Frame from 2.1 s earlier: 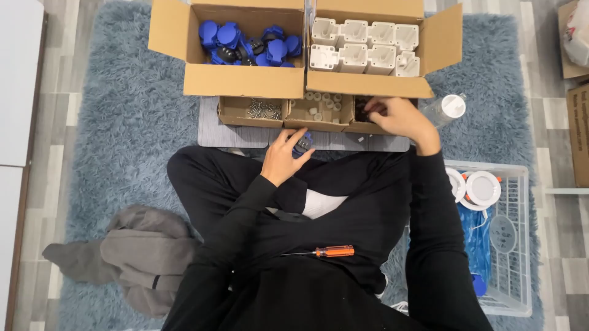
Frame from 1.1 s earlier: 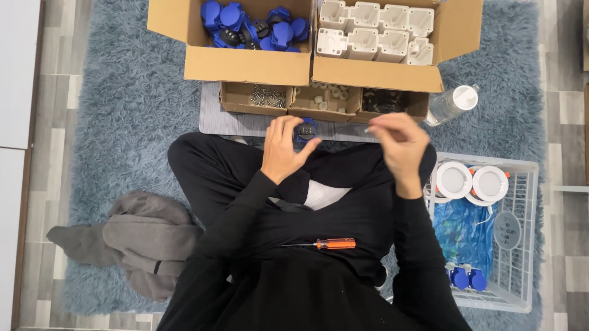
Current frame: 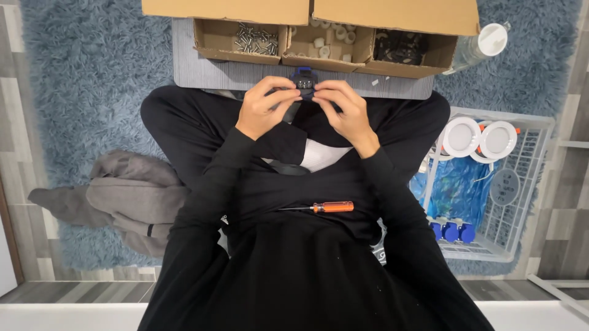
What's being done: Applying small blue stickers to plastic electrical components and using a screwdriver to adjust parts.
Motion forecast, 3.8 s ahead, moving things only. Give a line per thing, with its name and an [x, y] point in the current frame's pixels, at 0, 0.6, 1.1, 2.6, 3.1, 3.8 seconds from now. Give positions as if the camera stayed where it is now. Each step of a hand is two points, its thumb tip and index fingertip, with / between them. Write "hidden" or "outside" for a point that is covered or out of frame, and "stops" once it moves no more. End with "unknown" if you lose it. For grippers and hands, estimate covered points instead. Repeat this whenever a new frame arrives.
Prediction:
blue socket with flip lid: [305, 81] [307, 80] [307, 83] [307, 84] [310, 90] [313, 99]
thin black gasket: [306, 94] [307, 84] [307, 81] hidden hidden hidden
left hand: [297, 93]/[298, 93] [298, 88]/[300, 87] [299, 89]/[301, 88] [305, 101]/[296, 74] [307, 101]/[300, 79] [310, 108]/[306, 89]
right hand: [316, 96]/[315, 95] [316, 86]/[314, 84] [315, 88]/[316, 88] [318, 82]/[322, 77] [319, 81]/[320, 81] [322, 91]/[325, 91]

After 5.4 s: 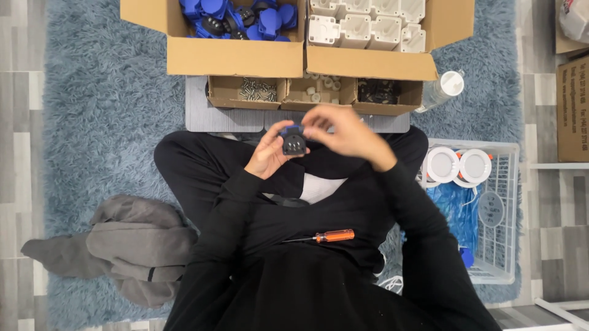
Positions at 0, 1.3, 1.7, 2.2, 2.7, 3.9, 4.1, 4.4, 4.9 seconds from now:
blue socket with flip lid: [294, 142] [281, 128] [287, 128] [333, 166] [329, 167] [295, 160] stops
white plastic socket housing: [323, 30] hidden [352, 144] [338, 161] [344, 164] [299, 147] [305, 148] stops
left hand: [281, 138]/[291, 122] [267, 128]/[275, 109] [291, 139]/[280, 111] [335, 175]/[339, 155] [338, 177]/[344, 158] [307, 171]/[299, 138] [308, 164]/[305, 140] [302, 156]/[307, 141] [297, 150]/[303, 138]
right hand: [308, 129]/[304, 122] [354, 29]/[369, 30] [378, 129]/[347, 117] [346, 139]/[317, 159] [347, 141]/[318, 160] [339, 114]/[330, 112] [319, 103]/[318, 101] [311, 97]/[313, 104] [313, 96]/[315, 95]

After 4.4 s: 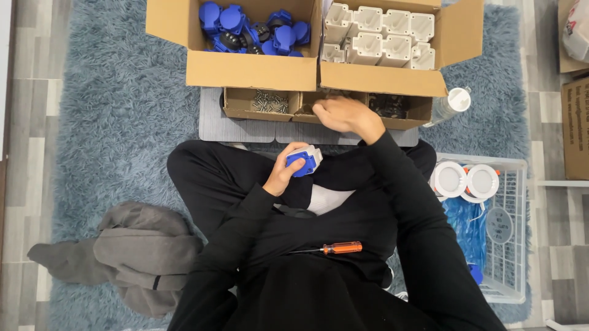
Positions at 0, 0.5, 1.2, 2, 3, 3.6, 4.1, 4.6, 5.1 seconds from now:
blue socket with flip lid: [299, 163] [299, 162] [289, 159] [294, 163] [304, 151] [313, 139] [311, 137] [311, 139] [315, 142]
white plastic socket housing: [310, 157] [310, 157] [300, 156] [303, 158] [306, 153] [313, 141] [310, 141] [311, 144] [313, 148]
orange-handled screwdriver: [334, 248] [334, 248] [334, 248] [334, 248] [334, 248] [325, 248] [361, 196] [334, 105] [306, 95]
left hand: [307, 163]/[311, 149] [302, 157]/[308, 146] [287, 149]/[301, 142] [296, 156]/[303, 143] [320, 167]/[309, 139] [322, 155]/[311, 126] [323, 151]/[306, 122] [321, 146]/[315, 122] [324, 155]/[319, 125]
right hand: [317, 106]/[319, 114] [319, 106]/[321, 105] [313, 162]/[313, 153] [317, 163]/[315, 156] [326, 213]/[326, 210] [336, 255]/[329, 246] [365, 203]/[363, 184] [341, 104]/[359, 89] [302, 97]/[313, 85]

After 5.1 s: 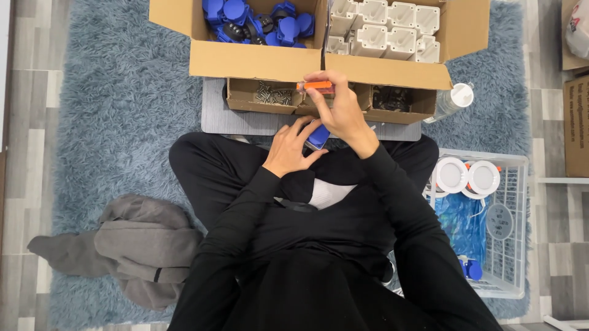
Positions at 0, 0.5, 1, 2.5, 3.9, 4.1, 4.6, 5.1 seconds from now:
blue socket with flip lid: [318, 136] [312, 127] [312, 125] [312, 125] [312, 125] [312, 125] [308, 128] [308, 129]
white plastic socket housing: [316, 142] [311, 133] stops
orange-handled screwdriver: [310, 86] [338, 86] [357, 87] [379, 99] [386, 125] [393, 120] [384, 93] [368, 89]
small metal screw: hidden [280, 87] [277, 89] [283, 97] [297, 129] [306, 136] [328, 123] [325, 122]
left hand: [327, 149]/[322, 119] [326, 144]/[313, 111] [286, 101]/[275, 85] [282, 97]/[280, 96] [290, 130]/[286, 127] [303, 143]/[299, 133] [314, 144]/[303, 121] [315, 146]/[303, 121]
right hand: [306, 89]/[317, 77] [343, 86]/[357, 72] [369, 83]/[384, 71] [399, 95]/[412, 83] [389, 126]/[417, 103] [390, 119]/[431, 85] [383, 88]/[416, 61] [365, 92]/[385, 49]

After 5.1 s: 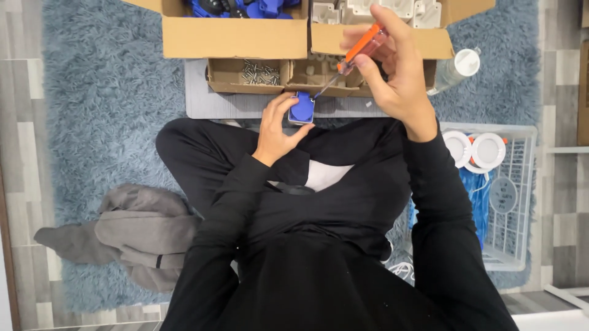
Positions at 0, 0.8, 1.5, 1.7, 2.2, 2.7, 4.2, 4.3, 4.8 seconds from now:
orange-handled screwdriver: [353, 57] [333, 56] [334, 56] [335, 59] [329, 59] [329, 58] [325, 65] stops
right hand: [357, 62]/[374, 9] [349, 63]/[329, 5] [338, 62]/[322, 7] [339, 72]/[324, 15] [307, 54]/[317, 8] [315, 65]/[311, 19] [333, 74]/[303, 21] [326, 75]/[305, 22] [298, 63]/[308, 23]

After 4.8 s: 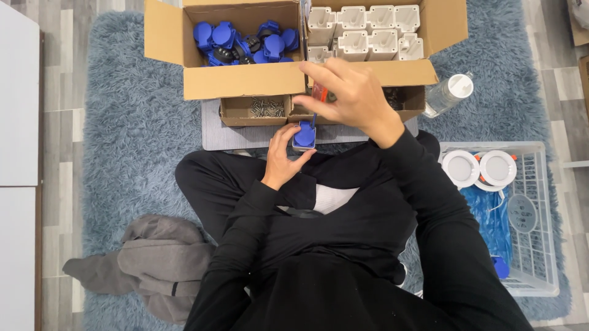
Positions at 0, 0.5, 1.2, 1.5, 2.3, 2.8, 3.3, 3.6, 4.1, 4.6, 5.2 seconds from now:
orange-handled screwdriver: [319, 95] [318, 96] [320, 98] [321, 98] [326, 95] [292, 105] [327, 103] [360, 116] [364, 131] [366, 135] [367, 140]
small metal screw: hidden hidden hidden hidden hidden hidden [285, 97] [278, 110] [283, 128] [285, 132] [280, 139]
left hand: [313, 152]/[298, 127] [314, 152]/[298, 127] [314, 151]/[299, 128] [315, 152]/[300, 128] [312, 152]/[301, 130] [312, 146]/[287, 125] [306, 145]/[277, 129] [274, 128]/[256, 114] [282, 131]/[283, 122] [282, 134]/[285, 126] [269, 138]/[273, 135]
right hand: [296, 96]/[302, 64] [314, 106]/[300, 72] [323, 108]/[305, 71] [311, 103]/[309, 69] [327, 96]/[347, 73] [289, 108]/[294, 102] [323, 105]/[338, 96] [374, 117]/[397, 108] [383, 129]/[405, 123] [386, 135]/[408, 127] [389, 138]/[410, 130]

